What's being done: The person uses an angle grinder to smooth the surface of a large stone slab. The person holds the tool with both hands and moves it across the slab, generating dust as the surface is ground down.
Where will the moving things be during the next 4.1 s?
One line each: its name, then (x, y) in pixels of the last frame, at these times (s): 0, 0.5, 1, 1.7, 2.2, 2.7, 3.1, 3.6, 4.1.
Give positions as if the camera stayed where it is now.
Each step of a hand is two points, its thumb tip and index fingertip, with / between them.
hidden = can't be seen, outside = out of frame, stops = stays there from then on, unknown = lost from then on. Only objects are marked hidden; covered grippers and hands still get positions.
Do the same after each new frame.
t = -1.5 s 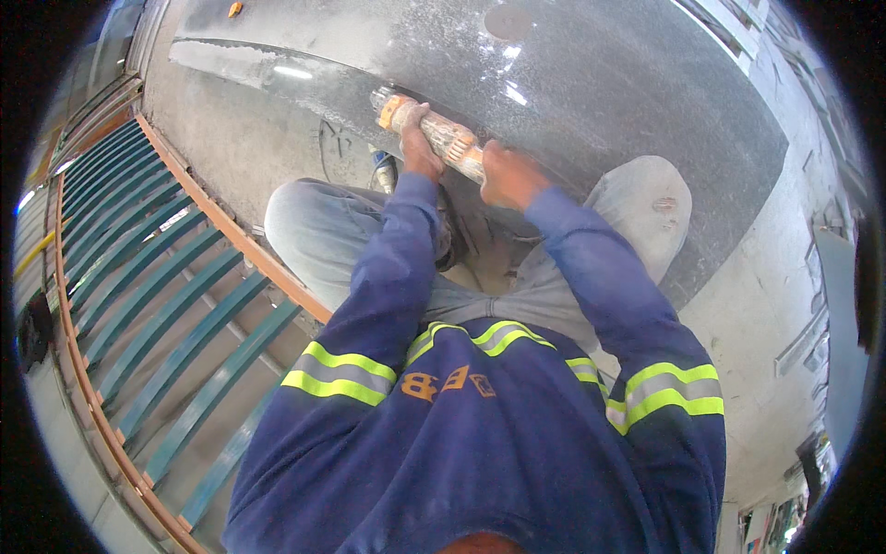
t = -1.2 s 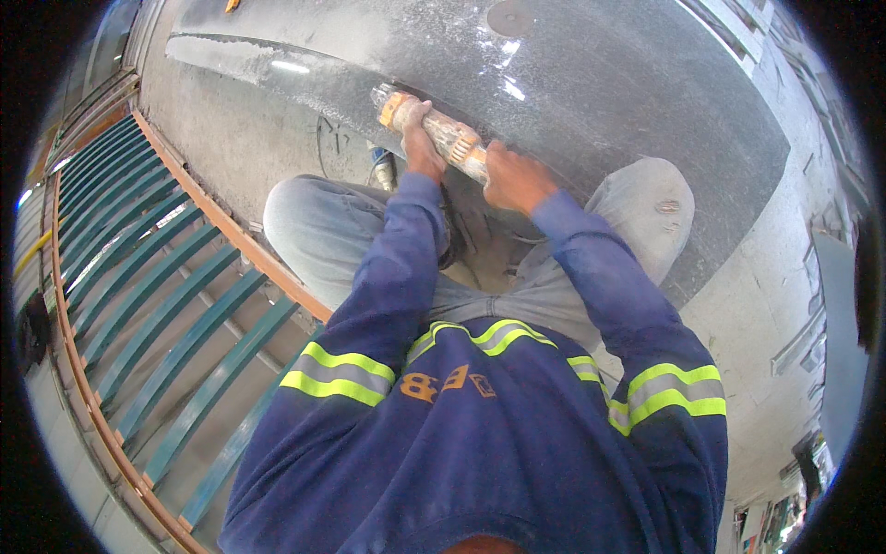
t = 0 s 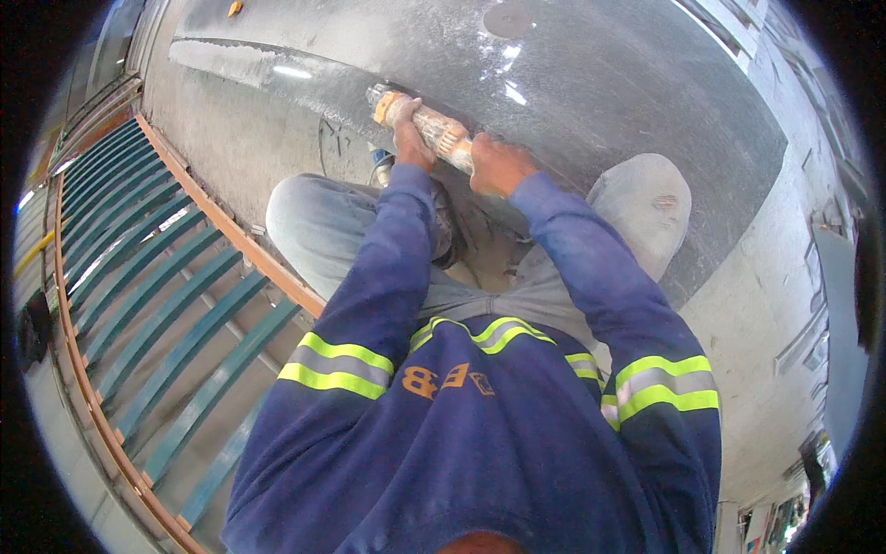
right hand: (483, 171)/(487, 152) (491, 180)/(496, 158) (490, 179)/(493, 158) (486, 172)/(488, 154) (492, 177)/(495, 157) (493, 181)/(495, 158) (488, 178)/(493, 157) (497, 184)/(499, 162) (488, 173)/(492, 154)

